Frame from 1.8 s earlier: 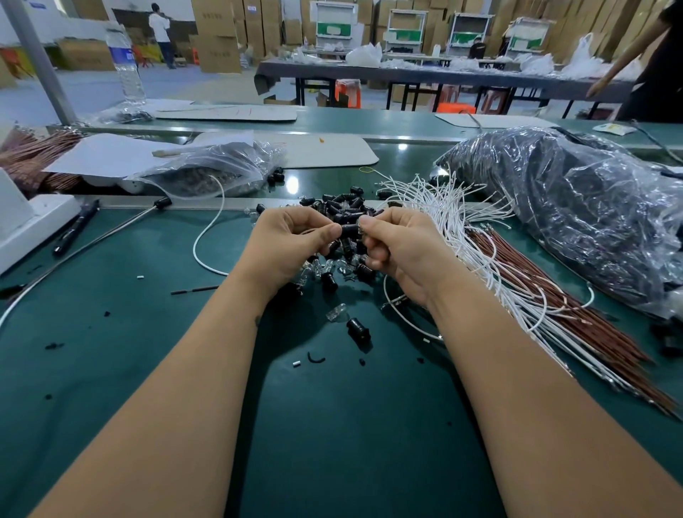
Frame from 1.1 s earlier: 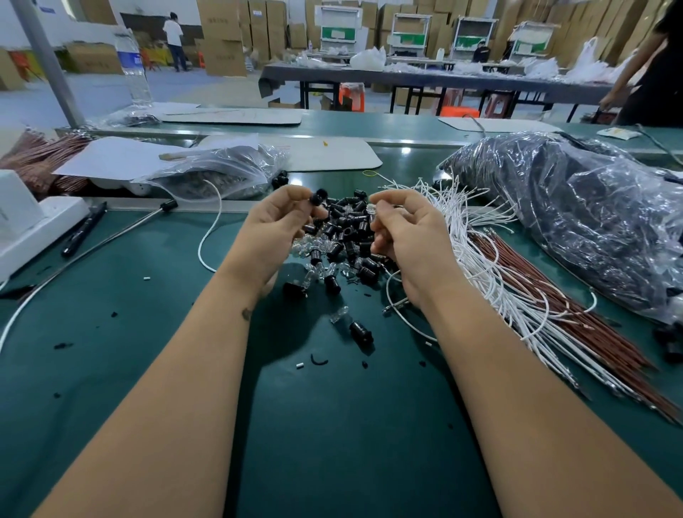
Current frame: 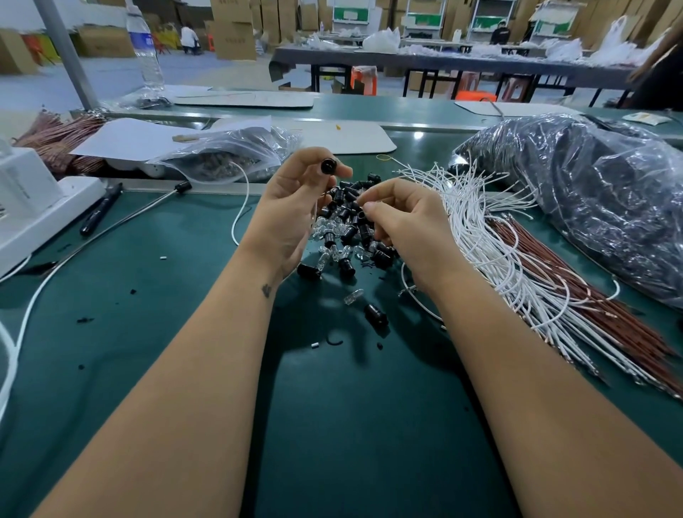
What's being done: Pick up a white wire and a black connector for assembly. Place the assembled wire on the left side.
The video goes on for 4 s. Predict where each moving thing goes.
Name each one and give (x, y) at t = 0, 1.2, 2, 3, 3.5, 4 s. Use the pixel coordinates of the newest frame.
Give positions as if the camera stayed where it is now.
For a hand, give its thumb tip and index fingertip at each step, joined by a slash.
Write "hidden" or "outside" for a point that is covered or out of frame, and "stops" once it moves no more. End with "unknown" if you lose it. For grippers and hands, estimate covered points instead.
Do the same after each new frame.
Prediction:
black connector with white and brown wires: (329, 167) (351, 193) (365, 208) (368, 218) (367, 211) (378, 188)
left hand: (329, 169)/(334, 164) (341, 198)/(347, 206) (353, 208)/(354, 217) (358, 220)/(355, 222) (358, 208)/(355, 216) (350, 195)/(367, 193)
right hand: (368, 208)/(357, 205) (392, 191)/(387, 191) (384, 193)/(384, 203) (379, 211)/(379, 217) (373, 202)/(381, 211) (387, 184)/(395, 181)

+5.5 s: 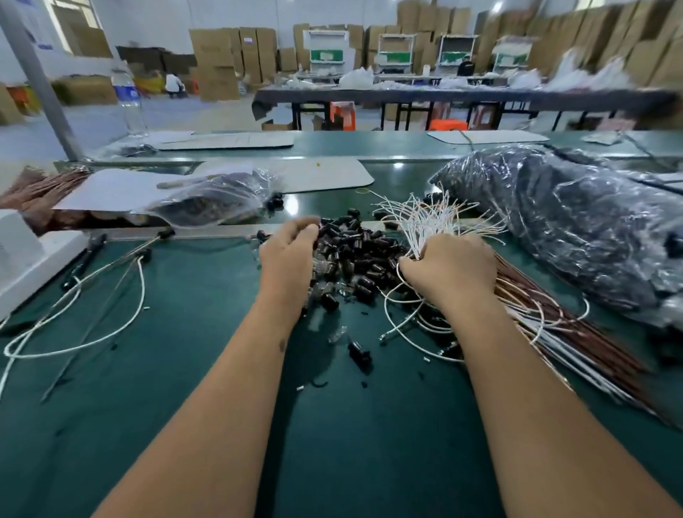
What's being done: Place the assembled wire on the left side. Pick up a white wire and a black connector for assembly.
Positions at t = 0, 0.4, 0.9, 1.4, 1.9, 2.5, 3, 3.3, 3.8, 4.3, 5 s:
white wire: hidden (430, 232) (431, 234) (372, 215) (349, 238) (356, 208) (354, 225) (346, 245) (338, 242) (341, 260) (336, 242)
left hand: (311, 227)/(325, 220) (290, 215)/(310, 206) (331, 251)/(355, 248) (349, 228)/(360, 209) (334, 225)/(341, 227) (303, 214)/(316, 207) (320, 246)/(339, 244) (335, 252)/(343, 242) (329, 247)/(329, 254) (333, 261)/(324, 268) (319, 243)/(317, 237)
right hand: (406, 255)/(430, 272) (441, 257)/(436, 262) (444, 254)/(438, 253) (395, 216)/(391, 222) (359, 237)/(352, 229) (391, 224)/(372, 205) (382, 216)/(366, 205) (347, 245)/(357, 259) (353, 239)/(344, 244) (356, 254)/(350, 265) (350, 240)/(343, 239)

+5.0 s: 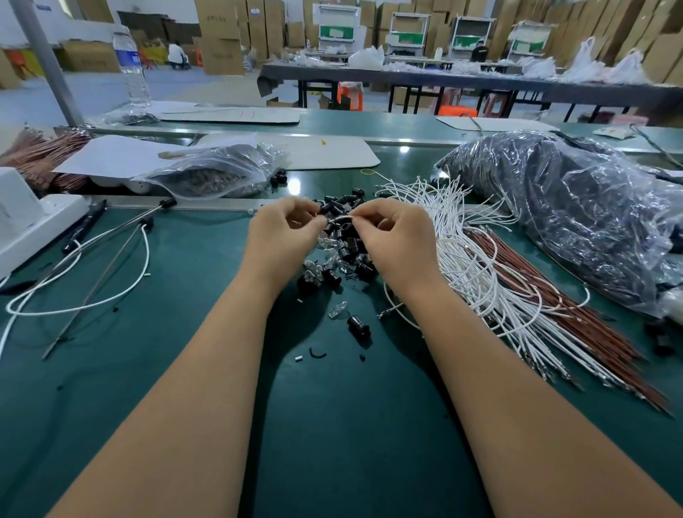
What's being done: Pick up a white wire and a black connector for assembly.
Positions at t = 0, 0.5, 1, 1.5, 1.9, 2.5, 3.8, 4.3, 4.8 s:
white wire: (341, 218) (356, 207) (346, 217) (341, 223) (349, 221) (324, 208) (197, 275) (189, 289) (191, 309)
black connector: (322, 221) (335, 210) (330, 213) (335, 219) (348, 219) (361, 214) (351, 211) (351, 217) (348, 217)
left hand: (323, 218)/(322, 212) (329, 222)/(330, 208) (324, 218)/(326, 206) (327, 218)/(330, 215) (337, 227)/(341, 215) (293, 210)/(305, 199) (322, 207)/(325, 217) (280, 217)/(288, 226) (319, 209)/(324, 218)
right hand: (356, 216)/(348, 215) (368, 207)/(361, 210) (358, 218)/(350, 218) (364, 224)/(340, 214) (359, 226)/(352, 205) (358, 216)/(356, 212) (364, 210)/(362, 207) stops

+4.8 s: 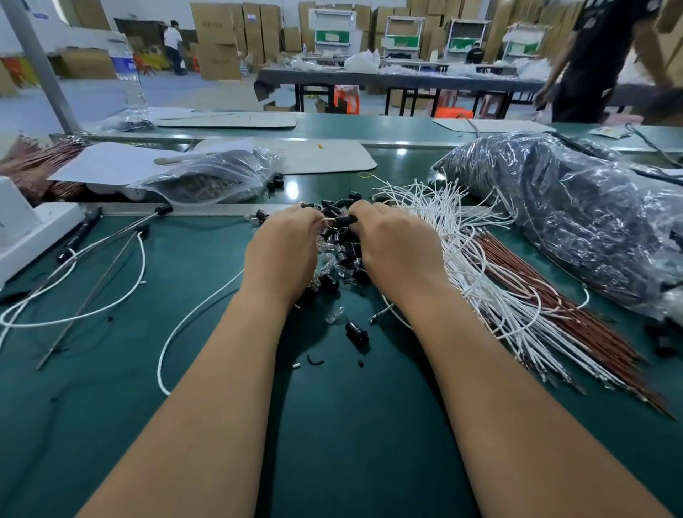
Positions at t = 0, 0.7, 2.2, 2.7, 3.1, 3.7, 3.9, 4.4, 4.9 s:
white wire: (187, 317) (180, 316) (183, 318) (187, 314) (189, 315) (171, 323) (172, 322) (181, 324) (218, 314)
left hand: (315, 214)/(320, 223) (317, 217)/(319, 216) (324, 224)/(328, 221) (331, 223)/(335, 222) (333, 224)/(338, 221) (336, 230)/(336, 231) (339, 231)/(335, 234) (349, 222)/(351, 222) (388, 240)/(393, 242)
right hand: (362, 219)/(355, 215) (361, 221)/(354, 222) (366, 215)/(360, 216) (365, 219)/(359, 220) (362, 218)/(357, 225) (361, 223)/(357, 224) (358, 224)/(354, 226) (365, 215)/(356, 216) (483, 209)/(473, 211)

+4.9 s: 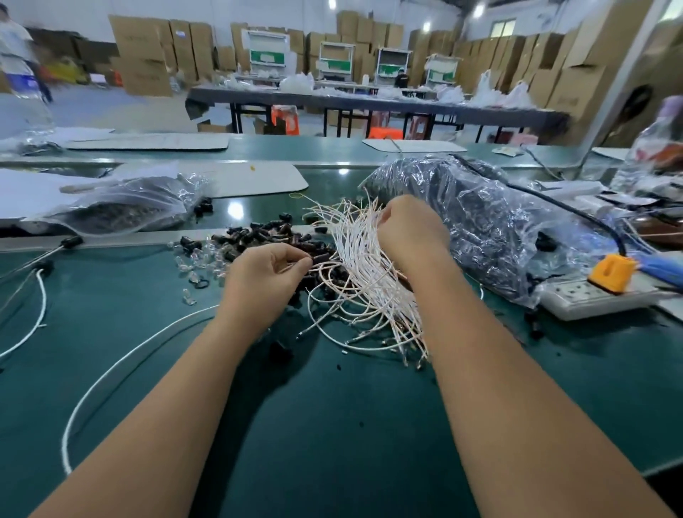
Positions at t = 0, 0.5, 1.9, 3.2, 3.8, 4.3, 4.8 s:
white wire: (133, 349) (133, 349) (79, 378) (98, 377) (85, 387) (87, 391) (90, 389)
black connector: hidden hidden (246, 239) (253, 211) (220, 205) (222, 199) (236, 204)
brown wire: hidden (408, 253) (368, 264) (319, 193) (254, 198) (243, 190) (247, 185)
left hand: (310, 259)/(314, 260) (311, 265)/(314, 269) (234, 237)/(239, 236) (242, 217)/(254, 226) (211, 212)/(222, 219) (216, 210)/(226, 217) (230, 214)/(237, 217)
right hand: (394, 225)/(387, 227) (426, 263)/(420, 260) (291, 229)/(276, 228) (304, 193)/(297, 189) (224, 279)/(232, 282) (237, 282)/(227, 291) (242, 278)/(224, 283)

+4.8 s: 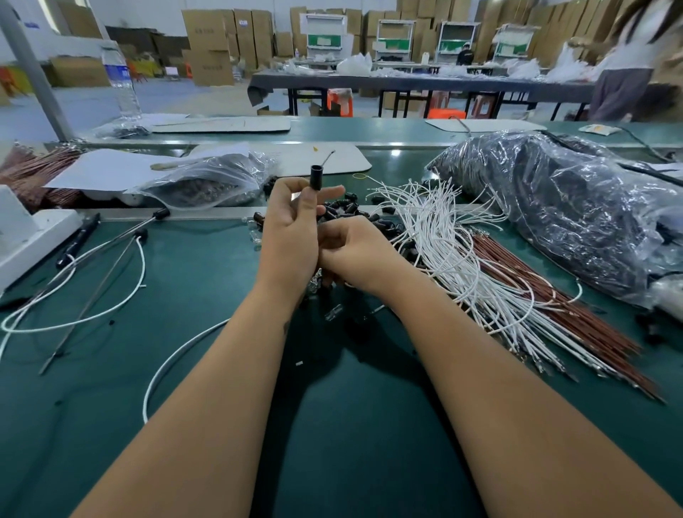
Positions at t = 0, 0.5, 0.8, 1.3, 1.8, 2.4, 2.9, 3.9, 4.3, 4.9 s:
white wire: (184, 347) (175, 335) (184, 337) (184, 337) (182, 339) (182, 342) (180, 345) (193, 320) (186, 322) (182, 318)
black connector: (316, 177) (313, 212) (332, 217) (335, 216) (337, 221) (339, 218) (344, 221) (343, 215) (339, 215) (333, 214)
brown wire: (328, 158) (393, 188) (397, 190) (401, 190) (415, 197) (428, 205) (434, 202) (352, 215) (310, 232) (231, 273)
left hand: (309, 188)/(317, 191) (301, 214)/(307, 214) (319, 218)/(324, 220) (321, 216)/(325, 224) (323, 218)/(324, 228) (323, 216)/(324, 229) (338, 226)/(331, 226) (332, 223)/(330, 204) (320, 236)/(326, 235) (319, 219)/(324, 225)
right hand: (316, 254)/(301, 257) (369, 201)/(376, 194) (359, 207)/(371, 196) (358, 207)/(368, 199) (358, 203)/(357, 214) (369, 186)/(334, 209) (361, 191)/(334, 225) (340, 210)/(342, 215) (331, 217)/(331, 221) (349, 199)/(350, 211)

